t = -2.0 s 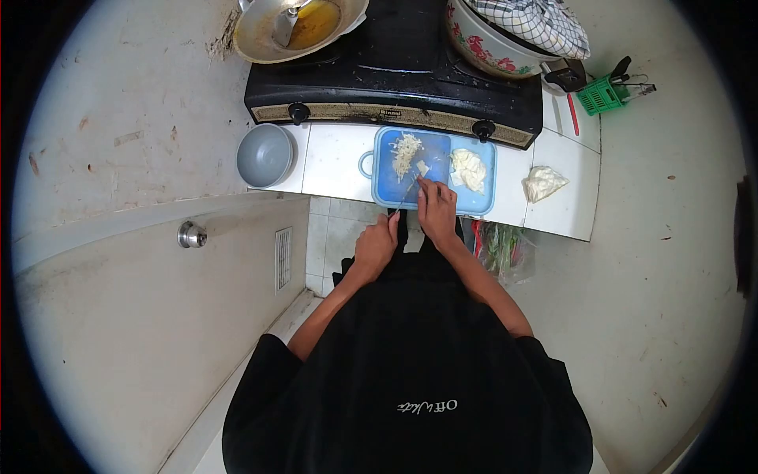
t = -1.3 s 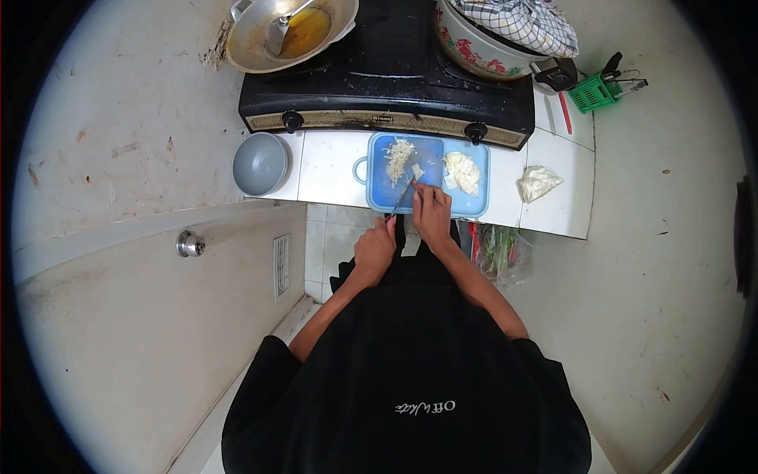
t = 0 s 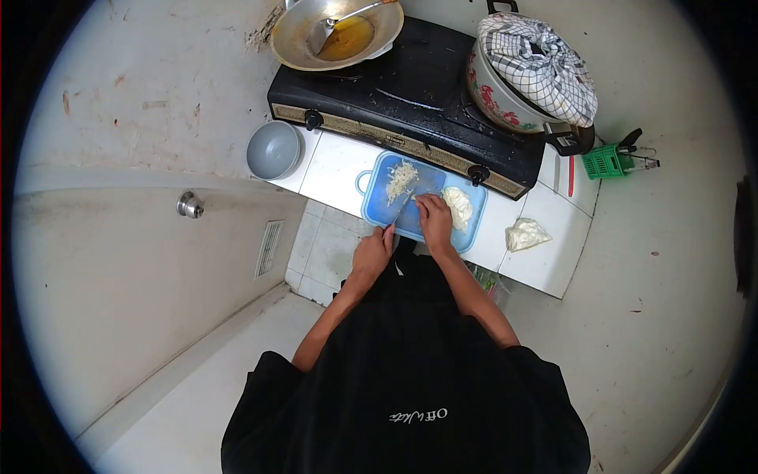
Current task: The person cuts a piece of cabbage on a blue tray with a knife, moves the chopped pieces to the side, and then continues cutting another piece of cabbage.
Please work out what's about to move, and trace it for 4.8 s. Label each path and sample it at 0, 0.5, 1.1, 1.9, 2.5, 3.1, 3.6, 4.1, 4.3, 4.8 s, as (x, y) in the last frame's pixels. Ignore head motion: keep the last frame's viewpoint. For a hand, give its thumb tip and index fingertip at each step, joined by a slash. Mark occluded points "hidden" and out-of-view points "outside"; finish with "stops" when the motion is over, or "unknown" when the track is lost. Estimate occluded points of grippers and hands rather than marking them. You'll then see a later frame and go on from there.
left hand: (392, 227)/(383, 236) (391, 224)/(385, 234) (384, 223)/(375, 232) (386, 220)/(376, 227) (385, 222)/(375, 229) (387, 217)/(377, 221) (388, 223)/(378, 229) (388, 224)/(377, 229) (394, 218)/(382, 222) (387, 222)/(376, 226)

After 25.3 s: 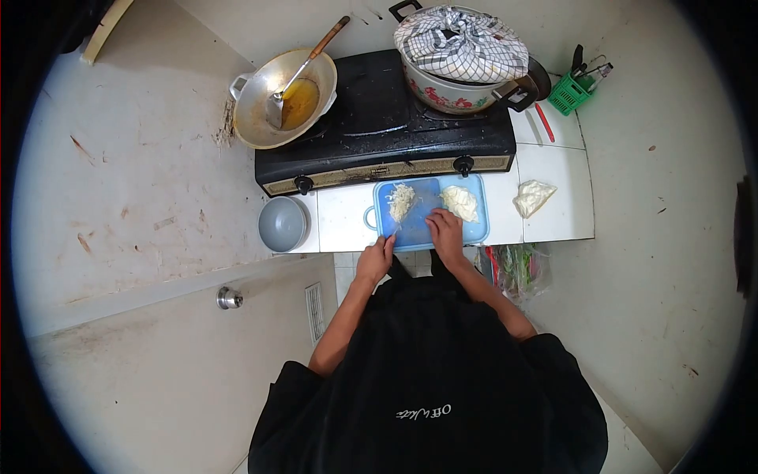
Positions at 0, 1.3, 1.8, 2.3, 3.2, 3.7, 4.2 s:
small kitchen knife: (397, 226) (405, 226) (398, 230) (396, 234) (407, 238) stops
piece of cabbage: hidden (461, 201) (446, 203) (424, 218) stops
left hand: (391, 238)/(384, 244) (397, 241)/(391, 250) (392, 244)/(388, 255) (389, 247)/(387, 259) (404, 252)/(399, 261) stops
right hand: (428, 222)/(429, 216) (459, 203)/(464, 191) (446, 203)/(448, 199) (425, 223)/(424, 215) (417, 232)/(415, 221) stops

